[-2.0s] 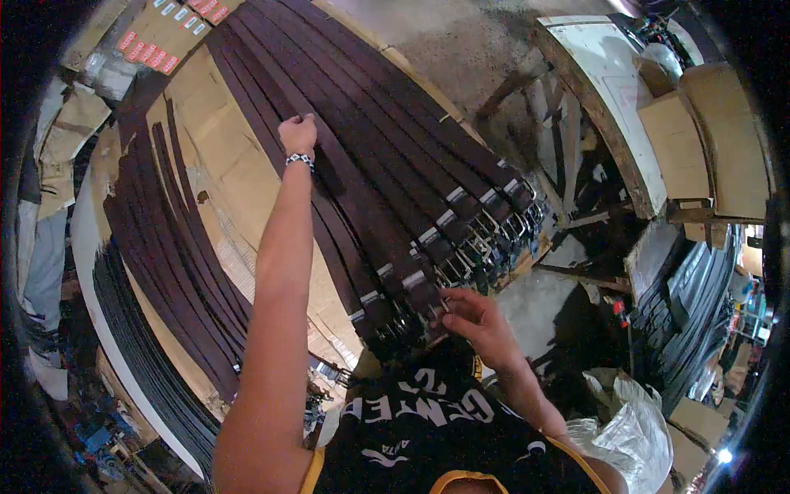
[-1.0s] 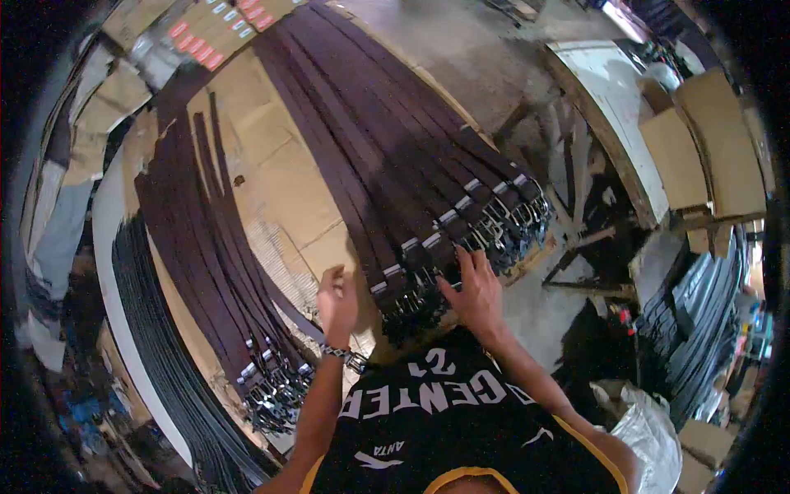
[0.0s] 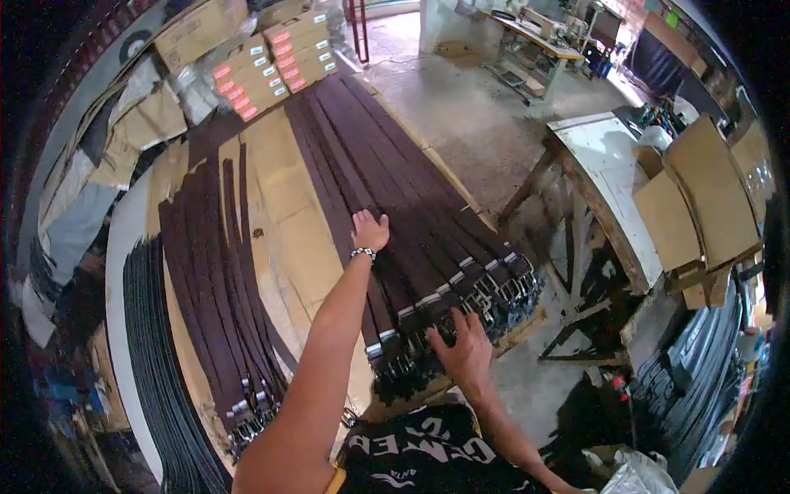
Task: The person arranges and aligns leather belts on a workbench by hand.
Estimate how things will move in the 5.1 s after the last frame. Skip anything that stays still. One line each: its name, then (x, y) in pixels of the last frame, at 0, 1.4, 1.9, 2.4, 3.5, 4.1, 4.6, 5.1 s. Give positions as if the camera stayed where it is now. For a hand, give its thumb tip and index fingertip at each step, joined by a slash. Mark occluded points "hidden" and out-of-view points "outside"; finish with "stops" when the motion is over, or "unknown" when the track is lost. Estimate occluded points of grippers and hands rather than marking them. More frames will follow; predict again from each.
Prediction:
brown leather belt with metal buckle: (242, 272) (249, 290) (245, 278) (245, 273) (315, 186) (355, 242) (355, 232) (362, 231)
left hand: (385, 216)/(363, 209) (333, 388)/(318, 397) (323, 388)/(316, 394) (278, 337)/(289, 336) (270, 87)/(277, 88) (401, 317)/(393, 341) (403, 308)/(403, 318) (370, 233)/(370, 240)
right hand: (433, 330)/(457, 310) (398, 369)/(399, 353) (363, 424)/(364, 409) (328, 419)/(337, 419) (452, 414)/(447, 404) (443, 390)/(436, 382) (422, 366)/(416, 359) (414, 359)/(408, 355)

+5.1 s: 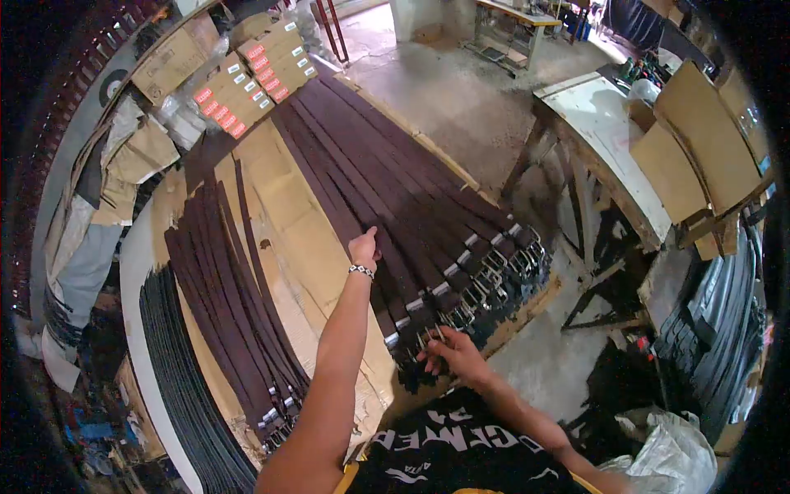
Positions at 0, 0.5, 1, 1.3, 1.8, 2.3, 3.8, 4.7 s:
brown leather belt with metal buckle: (365, 225) (356, 213) (344, 192) (343, 196) (350, 216) (356, 226) (344, 227) (344, 227)
brown leather belt with metal buckle: hidden hidden hidden hidden hidden hidden (239, 307) (218, 334)
left hand: (373, 226)/(374, 233) (367, 227)/(359, 227) (343, 183)/(334, 182) (345, 193)/(335, 190) (344, 198)/(337, 199) (408, 286)/(401, 298) (315, 360)/(305, 361) (280, 381)/(277, 383)
right hand: (431, 343)/(426, 340) (435, 371)/(431, 371) (430, 349)/(427, 353) (431, 358)/(427, 360) (432, 339)/(428, 338) (438, 337)/(436, 336) (456, 355)/(467, 351) (337, 409)/(332, 391)

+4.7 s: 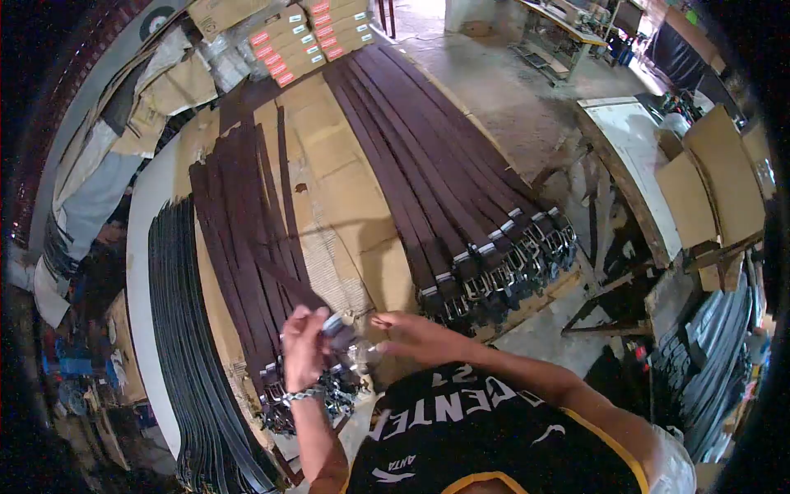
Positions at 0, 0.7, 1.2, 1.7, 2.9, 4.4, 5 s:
brown leather belt with metal buckle: (257, 253) (302, 171) (295, 111) (378, 105) (412, 170) (417, 170) (409, 181)
left hand: (321, 310)/(316, 313) (275, 135)/(291, 130) outside outside (386, 119)/(395, 118) (402, 132)/(399, 130) (398, 126)/(389, 122)
right hand: (383, 345)/(376, 328) (492, 349)/(489, 345) (508, 345)/(498, 326) (487, 275)/(481, 261) (523, 317)/(517, 300) (533, 302)/(528, 294) (518, 274)/(513, 266)

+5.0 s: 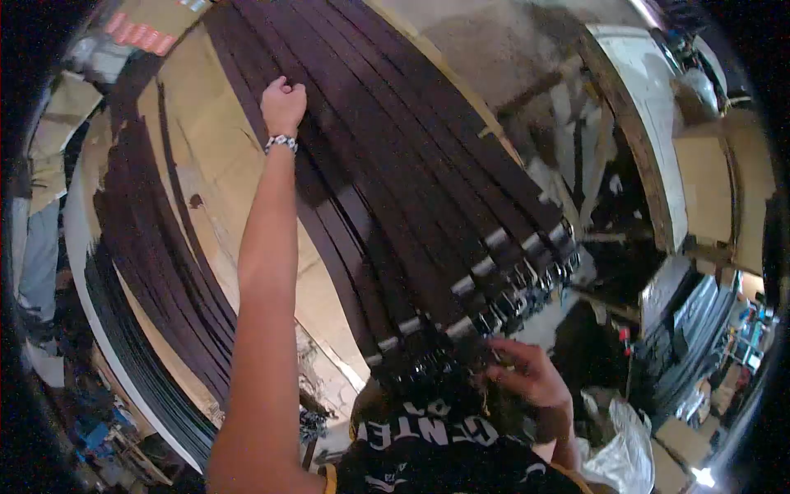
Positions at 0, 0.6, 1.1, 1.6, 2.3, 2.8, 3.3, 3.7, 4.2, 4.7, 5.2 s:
brown leather belt with metal buckle: (327, 167) (341, 176) (338, 170) (336, 165) (333, 142) stops
left hand: (297, 84)/(283, 79) (418, 318)/(403, 290) (436, 331)/(418, 294) (435, 327)/(419, 287) (443, 322)/(437, 285) (462, 333)/(459, 295) (465, 334)/(454, 291) (441, 331)/(423, 289) (441, 316)/(417, 276) (369, 232)/(345, 213) (282, 392)/(260, 389)
right hand: (489, 376)/(485, 348) (475, 374)/(476, 345) (486, 364)/(489, 345) (484, 371)/(490, 352) (475, 361)/(487, 340) (555, 336)/(556, 326) (526, 357)/(531, 342) (455, 369)/(489, 341) (451, 374)/(484, 346) (499, 342)/(513, 324) (360, 435)/(354, 420)

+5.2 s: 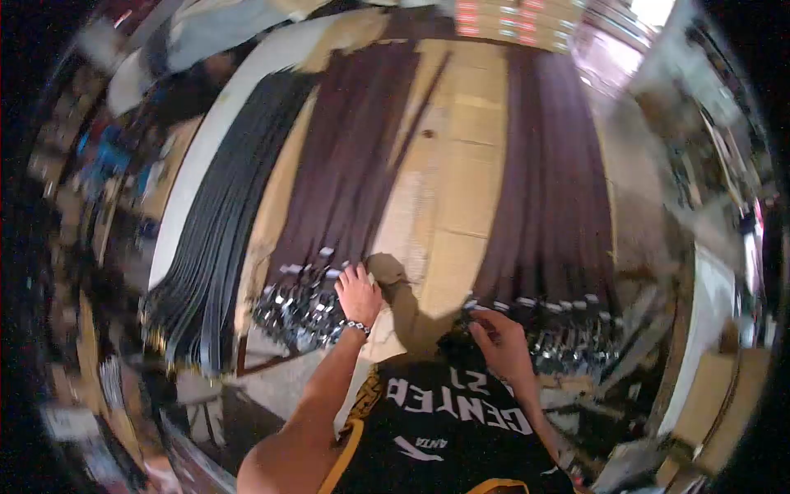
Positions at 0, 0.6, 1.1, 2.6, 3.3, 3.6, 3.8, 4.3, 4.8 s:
brown leather belt with metal buckle: (360, 154) (337, 163) (395, 172) (574, 151) (553, 215) (559, 211) (570, 208) (598, 152) (591, 151)
left hand: (374, 283)/(361, 265) (332, 279)/(308, 270) (412, 311)/(409, 306) (597, 6)/(585, 1) (534, 237)/(516, 253) (540, 238)/(525, 259) (559, 181)/(562, 195) (607, 2)/(608, 8) (604, 29)/(603, 23)
right hand: (475, 327)/(477, 315) (412, 344)/(418, 331) (429, 310)/(414, 314) (545, 380)/(544, 368) (521, 380)/(520, 369) (552, 361)/(553, 345) (557, 387)/(561, 361) (537, 412)/(539, 394) (545, 362)/(551, 339)

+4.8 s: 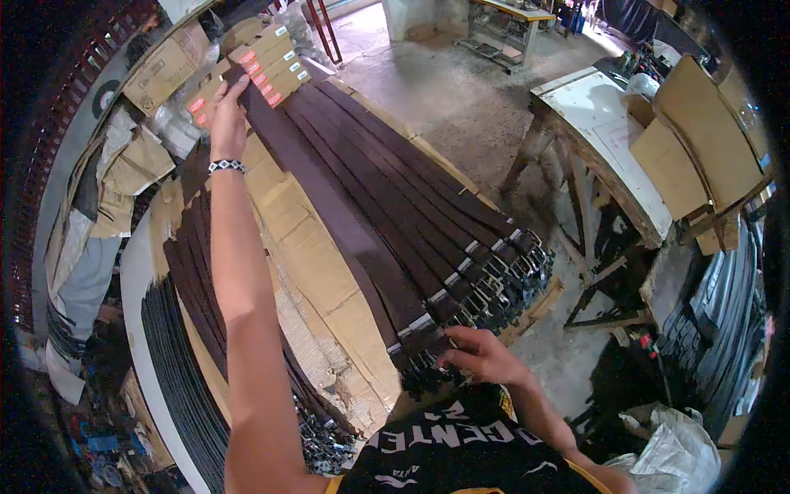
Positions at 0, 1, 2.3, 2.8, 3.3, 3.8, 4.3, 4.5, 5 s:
brown leather belt with metal buckle: (309, 185) (352, 216) (359, 237) (351, 216) (349, 220) (352, 231) stops
left hand: (243, 78)/(242, 72) (334, 180)/(339, 181) (357, 245)/(355, 258) (344, 197)/(334, 199) (331, 177)/(322, 175) (377, 292)/(374, 287) (359, 335)/(355, 327) (309, 386)/(296, 388) (293, 423)/(285, 432)
right hand: (446, 356)/(434, 335) (459, 369)/(457, 358) (447, 353)/(449, 342) (435, 342)/(435, 327) (428, 333)/(433, 318) (452, 343)/(451, 325) (452, 361)/(456, 351) (432, 375)/(432, 365) (400, 405)/(398, 390)

